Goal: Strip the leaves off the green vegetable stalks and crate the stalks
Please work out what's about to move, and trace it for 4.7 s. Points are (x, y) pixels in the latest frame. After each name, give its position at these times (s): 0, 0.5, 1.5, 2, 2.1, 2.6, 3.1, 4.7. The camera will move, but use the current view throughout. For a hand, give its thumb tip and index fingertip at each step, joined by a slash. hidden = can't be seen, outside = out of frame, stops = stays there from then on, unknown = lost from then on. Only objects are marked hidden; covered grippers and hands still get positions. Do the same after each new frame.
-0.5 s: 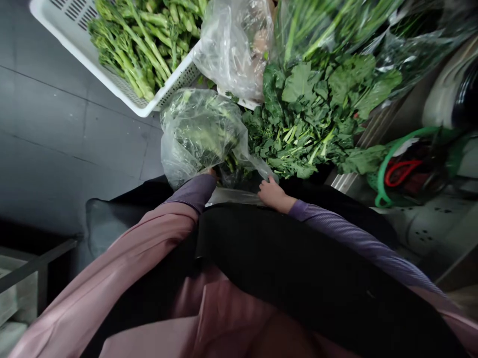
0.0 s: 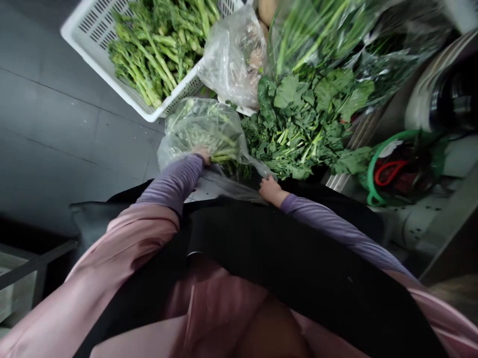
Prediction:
bunch of green vegetable stalks: hidden (271, 190) (271, 125) (245, 93) (256, 91) (268, 94) (253, 75) (198, 250)
clear plastic bag of leafy stalks: (203, 137) (193, 125) stops
right hand: (264, 193)/(263, 196) (286, 156)/(256, 169) (311, 129)/(329, 125) (362, 63)/(343, 92) (333, 87)/(337, 104) (303, 109)/(299, 117) (331, 56)/(344, 62) (234, 229)/(241, 219)

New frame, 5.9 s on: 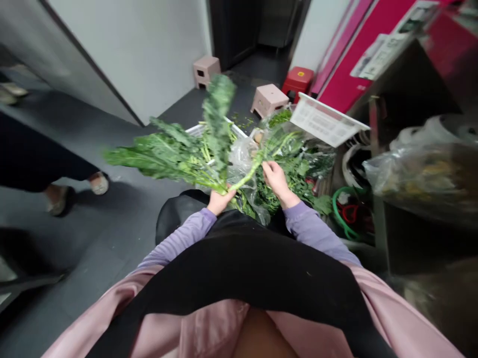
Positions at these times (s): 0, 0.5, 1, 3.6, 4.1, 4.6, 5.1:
bunch of green vegetable stalks: (218, 171) (245, 200) (228, 185) (255, 155) (256, 157) (257, 159) (255, 162)
left hand: (239, 191)/(235, 191) (236, 219)/(231, 211) (235, 209)/(228, 208) (256, 176)/(255, 173) unknown

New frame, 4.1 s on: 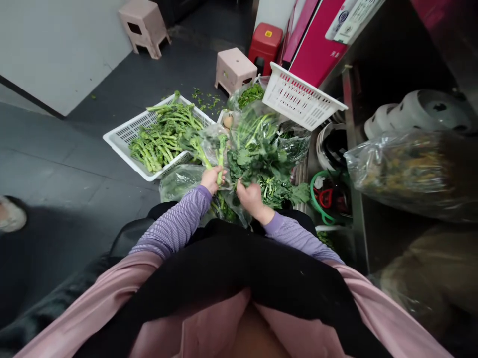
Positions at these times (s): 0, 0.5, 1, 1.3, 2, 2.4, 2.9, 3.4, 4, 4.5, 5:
bunch of green vegetable stalks: (226, 164) (227, 168) (226, 175) (220, 169) (224, 174) (224, 161) (230, 165) (233, 170) (235, 166) (254, 187) (256, 176)
right hand: (240, 179)/(242, 179) (246, 159)/(244, 167) (245, 160)/(248, 172) (235, 181)/(229, 189) (231, 166)/(234, 171) (235, 177)/(237, 185) (250, 159)/(252, 169) (261, 162)/(262, 170) (257, 167)/(259, 167) (276, 178)/(269, 174) unknown

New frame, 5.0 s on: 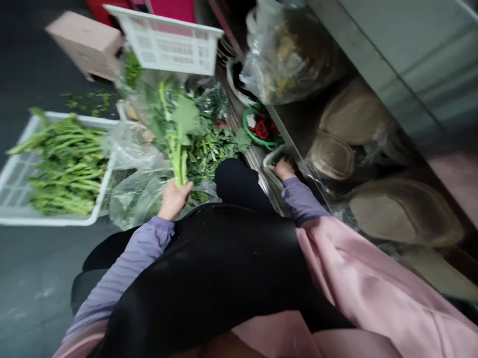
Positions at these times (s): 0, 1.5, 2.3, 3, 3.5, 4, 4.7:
bunch of green vegetable stalks: (178, 149) (155, 152) (134, 157) (166, 158) (164, 158) (171, 167) (113, 178)
left hand: (194, 184)/(189, 182) (168, 179)/(160, 173) (158, 175)/(156, 176) (163, 182)/(158, 172) (161, 183)/(156, 173) (177, 185)/(172, 179) (138, 188)/(139, 192)

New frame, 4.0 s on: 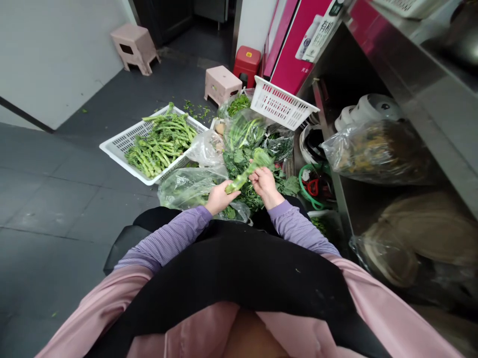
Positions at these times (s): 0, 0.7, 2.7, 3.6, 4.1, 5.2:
bunch of green vegetable stalks: (243, 176) (205, 164) hidden hidden hidden hidden
bunch of green vegetable stalks: hidden hidden hidden (228, 211) (252, 175) (228, 153)
left hand: (239, 191)/(236, 184) (214, 179)/(211, 181) (221, 199)/(220, 200) (234, 222)/(236, 220) (253, 204)/(253, 178) (231, 173)/(230, 172)
right hand: (250, 163)/(254, 168) (230, 182)/(229, 186) (247, 186)/(244, 181) (235, 197)/(235, 206) (262, 179)/(268, 179) (237, 155)/(236, 158)

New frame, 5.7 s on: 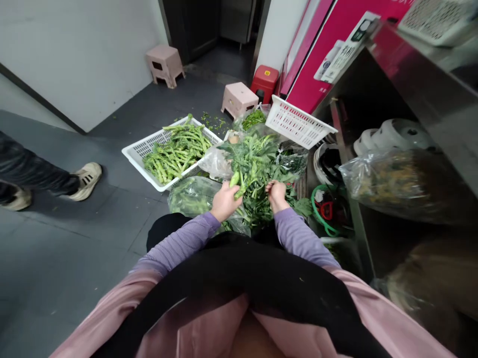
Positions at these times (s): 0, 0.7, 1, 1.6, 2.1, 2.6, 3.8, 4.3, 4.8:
bunch of green vegetable stalks: (242, 169) (242, 174) (243, 176) (224, 168) (229, 174) (221, 168) (225, 169) (242, 163) (235, 175)
right hand: (270, 176)/(270, 178) (223, 194)/(224, 193) (254, 186)/(252, 190) (245, 169)/(251, 175) unknown

